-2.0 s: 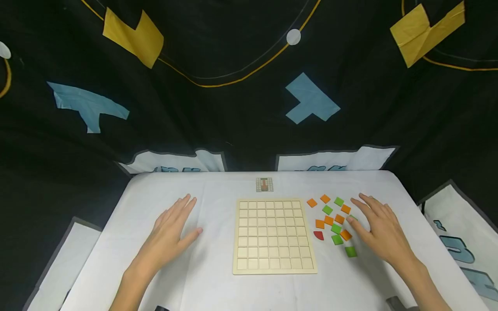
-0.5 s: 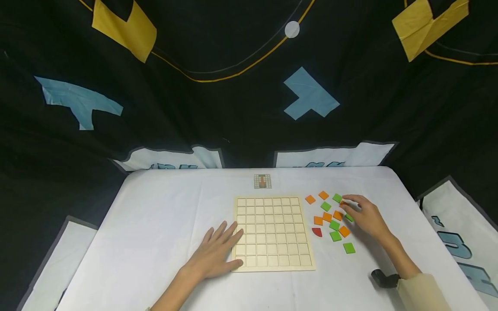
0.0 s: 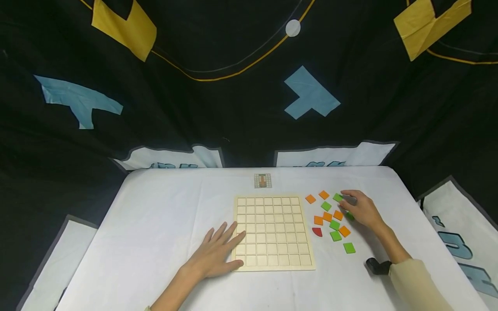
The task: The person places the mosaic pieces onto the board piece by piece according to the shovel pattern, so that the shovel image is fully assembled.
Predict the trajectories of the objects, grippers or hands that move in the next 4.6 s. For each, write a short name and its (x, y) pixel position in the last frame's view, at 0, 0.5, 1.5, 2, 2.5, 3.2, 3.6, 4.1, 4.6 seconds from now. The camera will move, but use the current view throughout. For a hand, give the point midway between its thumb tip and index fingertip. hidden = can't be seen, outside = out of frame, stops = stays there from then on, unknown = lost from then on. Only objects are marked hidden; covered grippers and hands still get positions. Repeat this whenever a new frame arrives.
green square tile: (338, 198) (338, 197) (312, 196) (286, 197) (278, 200) stops
right hand: (334, 197) (331, 197) (305, 194) (280, 196) (272, 199) (271, 200) (270, 200) (270, 200) (279, 198)

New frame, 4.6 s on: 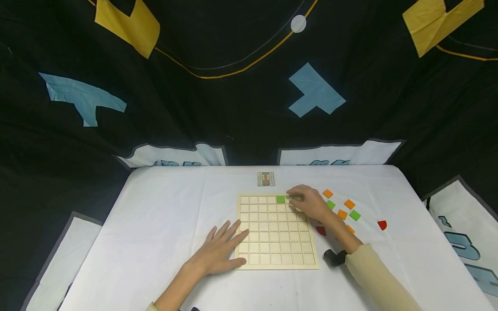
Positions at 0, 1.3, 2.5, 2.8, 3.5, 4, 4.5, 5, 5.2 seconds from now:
green square tile: (355, 215) (355, 215) (351, 212) (339, 205) (303, 197) (282, 196) (275, 200) stops
right hand: (282, 197) (348, 215) (345, 213) (332, 205) (297, 195) (276, 195) (268, 199) stops

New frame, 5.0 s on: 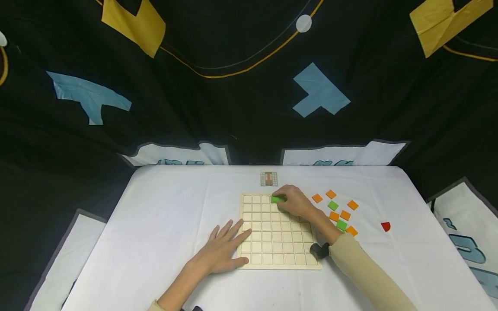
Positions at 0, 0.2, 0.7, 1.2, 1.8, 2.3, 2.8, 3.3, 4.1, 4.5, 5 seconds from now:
green square tile: (332, 206) (332, 206) (332, 206) (332, 206) (332, 206) (332, 206) (332, 206) (332, 205) (328, 200) (308, 196) (284, 195)
right hand: (268, 199) (268, 199) (269, 199) (268, 197) (294, 186) (328, 192) (328, 201) (327, 204) (321, 200) (301, 195) (278, 193)

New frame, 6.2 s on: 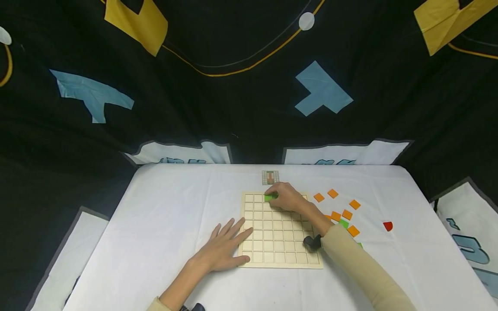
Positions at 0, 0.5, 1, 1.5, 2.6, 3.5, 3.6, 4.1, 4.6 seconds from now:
orange square tile: (319, 197) (319, 197) (319, 197) hidden (319, 197) (314, 197) (309, 196) (292, 198) (278, 203)
right hand: (262, 198) (261, 198) (261, 197) (284, 190) (313, 196) (307, 196) (302, 196) (285, 197) (272, 201)

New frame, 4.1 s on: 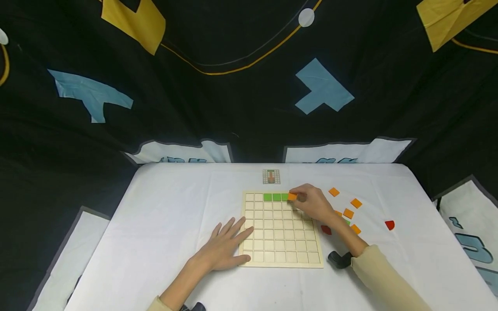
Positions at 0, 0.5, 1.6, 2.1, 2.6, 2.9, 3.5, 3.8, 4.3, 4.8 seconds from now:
orange square tile: (293, 197) (279, 202) (277, 205) stops
right hand: (286, 196) (273, 200) (270, 205) (270, 204) (270, 204) (278, 200) (311, 189) (324, 189) (327, 191) (318, 193)

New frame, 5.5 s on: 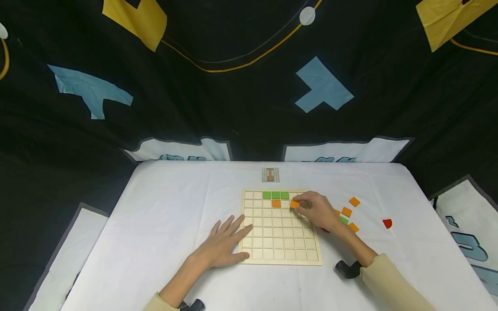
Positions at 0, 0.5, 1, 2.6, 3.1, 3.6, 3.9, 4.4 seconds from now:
orange square tile: (295, 204) (283, 211) (280, 212) stops
right hand: (288, 204) (275, 208) (273, 211) (268, 211) (293, 202) (328, 198) (341, 196) (346, 200)

